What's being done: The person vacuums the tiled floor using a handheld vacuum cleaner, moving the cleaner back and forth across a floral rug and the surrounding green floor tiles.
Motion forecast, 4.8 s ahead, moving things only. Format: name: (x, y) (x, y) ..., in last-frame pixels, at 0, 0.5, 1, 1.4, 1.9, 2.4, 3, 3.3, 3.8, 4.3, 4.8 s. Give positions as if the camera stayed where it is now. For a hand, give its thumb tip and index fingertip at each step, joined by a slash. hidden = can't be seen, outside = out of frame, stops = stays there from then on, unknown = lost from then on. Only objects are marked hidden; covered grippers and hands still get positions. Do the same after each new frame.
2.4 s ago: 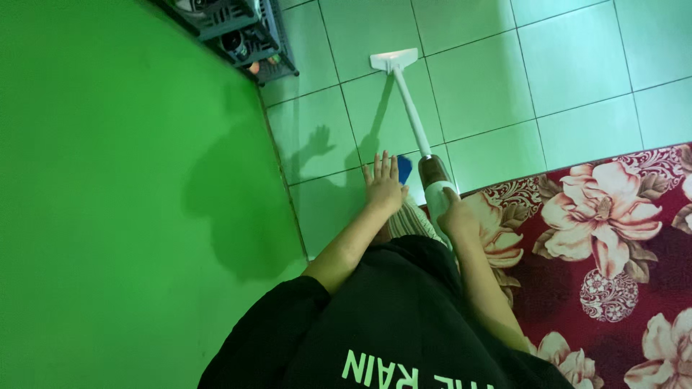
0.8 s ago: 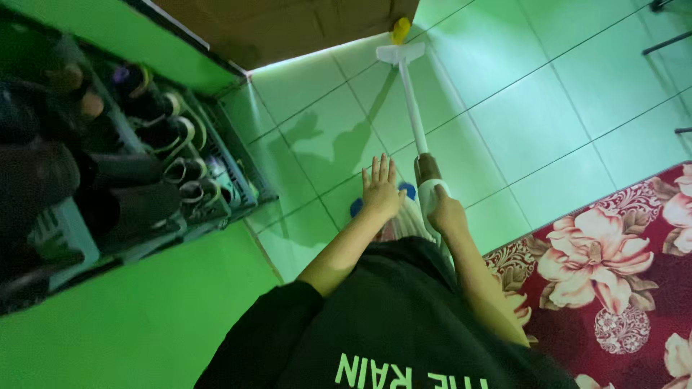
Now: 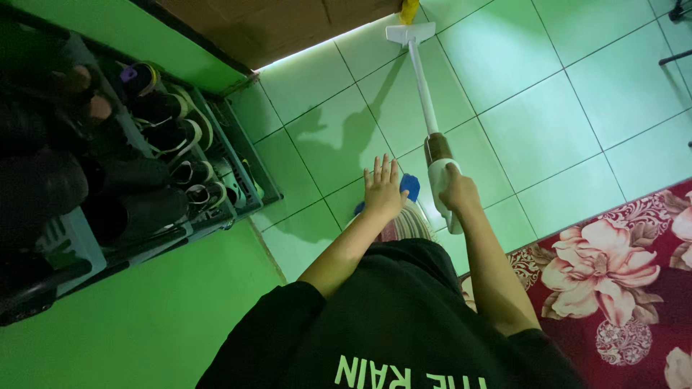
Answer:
white stick vacuum cleaner: (436, 138) (444, 114) (446, 105) (443, 101) (432, 111) (426, 121) (424, 122) (425, 119) (422, 104) (414, 90) (408, 96)
left hand: (406, 193)/(393, 159) (405, 190)/(389, 158) (404, 189)/(389, 158) (403, 190)/(388, 159) (400, 190)/(384, 159) (401, 190)/(385, 157) (399, 193)/(384, 161) (398, 193)/(383, 162) (403, 199)/(384, 169) (399, 203)/(377, 174) (399, 200)/(376, 173)
right hand: (445, 192)/(450, 164) (454, 167)/(459, 137) (454, 155)/(459, 126) (452, 152)/(458, 124) (447, 161)/(449, 132) (443, 177)/(444, 146) (444, 177)/(443, 148) (444, 176)/(446, 144) (441, 160)/(442, 132) (439, 142)/(438, 114) (436, 153)/(433, 122)

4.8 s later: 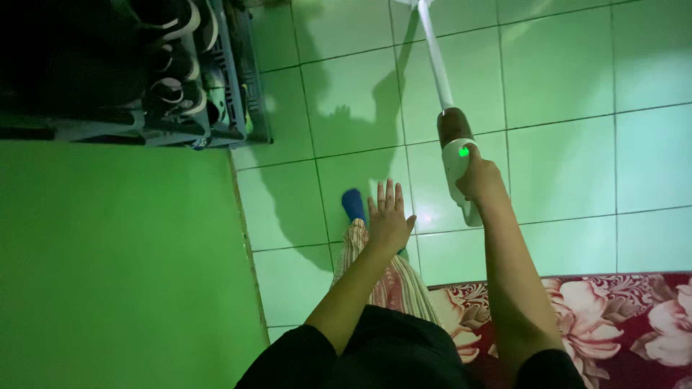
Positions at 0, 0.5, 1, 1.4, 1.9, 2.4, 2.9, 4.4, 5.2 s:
white stick vacuum cleaner: (451, 112) (449, 108) (425, 120) (424, 102) (421, 94) (407, 124) (404, 112) (405, 126) (376, 165)
left hand: (415, 218)/(396, 184) (413, 218)/(394, 186) (414, 220)/(393, 189) (411, 222)/(389, 192) (410, 224)/(388, 195) (408, 225)/(385, 197) (406, 227)/(383, 200) (401, 244)/(376, 215) (392, 246)/(368, 217)
right hand: (467, 181)/(470, 146) (468, 176)/(469, 139) (448, 190)/(449, 152) (442, 165)/(446, 131) (441, 153)/(443, 118) (433, 189)/(430, 153) (425, 172)/(426, 139) (427, 189)/(425, 156) (404, 231)/(401, 193)

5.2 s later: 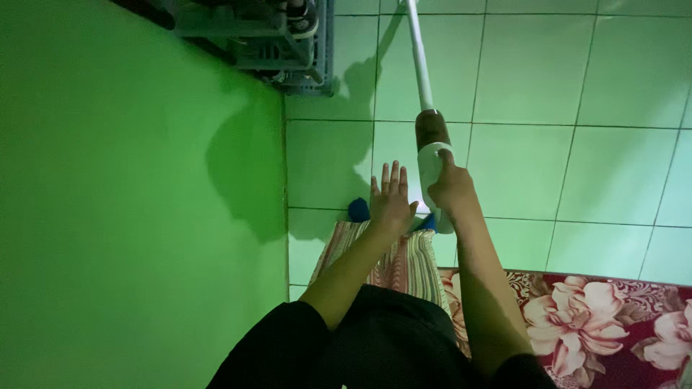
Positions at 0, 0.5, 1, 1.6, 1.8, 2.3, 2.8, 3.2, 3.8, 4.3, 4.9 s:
white stick vacuum cleaner: (429, 115) (432, 87) (416, 88) (397, 99) (397, 89) (402, 86) (416, 123) (418, 146) (420, 169) (420, 189) (417, 204)
left hand: (417, 202)/(402, 167) (402, 206)/(387, 172) (399, 205)/(383, 172) (401, 204)/(383, 170) (400, 205)/(381, 172) (397, 206)/(379, 174) (402, 212)/(384, 177) (406, 220)/(389, 187) (404, 227)/(389, 195) (406, 240)/(390, 206) (397, 245)/(382, 212)
right hand: (438, 188)/(445, 150) (439, 157)/(448, 122) (423, 161)/(433, 120) (411, 170)/(416, 134) (409, 161)/(416, 119) (413, 154)/(421, 118) (423, 188)/(431, 156) (425, 204)/(432, 172) (420, 225)/(432, 196) (416, 240)/(430, 215) (417, 256)/(427, 232)

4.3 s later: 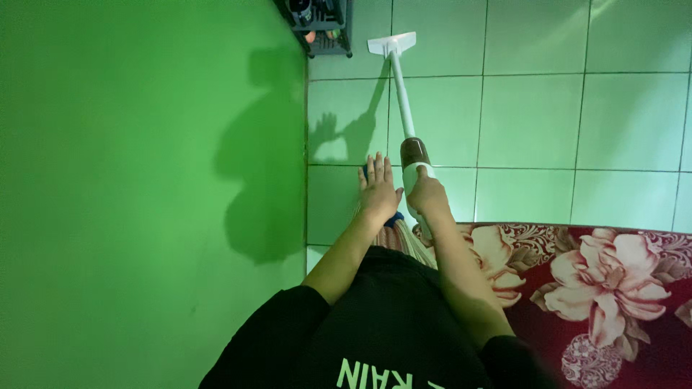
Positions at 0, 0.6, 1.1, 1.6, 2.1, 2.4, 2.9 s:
white stick vacuum cleaner: (412, 142) (409, 155) (402, 164) (391, 172) (374, 174) (374, 173) (367, 159)
left hand: (401, 190)/(384, 157) (393, 196)/(377, 164) (391, 202)/(377, 171) (383, 208)/(369, 178) (370, 213)/(358, 183) (369, 213)/(355, 184) (361, 216)/(343, 188)
right hand: (411, 191)/(423, 168) (413, 204)/(421, 183) (403, 207)/(414, 191) (393, 213)/(402, 193) (373, 215)/(384, 197) (370, 214)/(383, 197) (366, 209)/(377, 182)

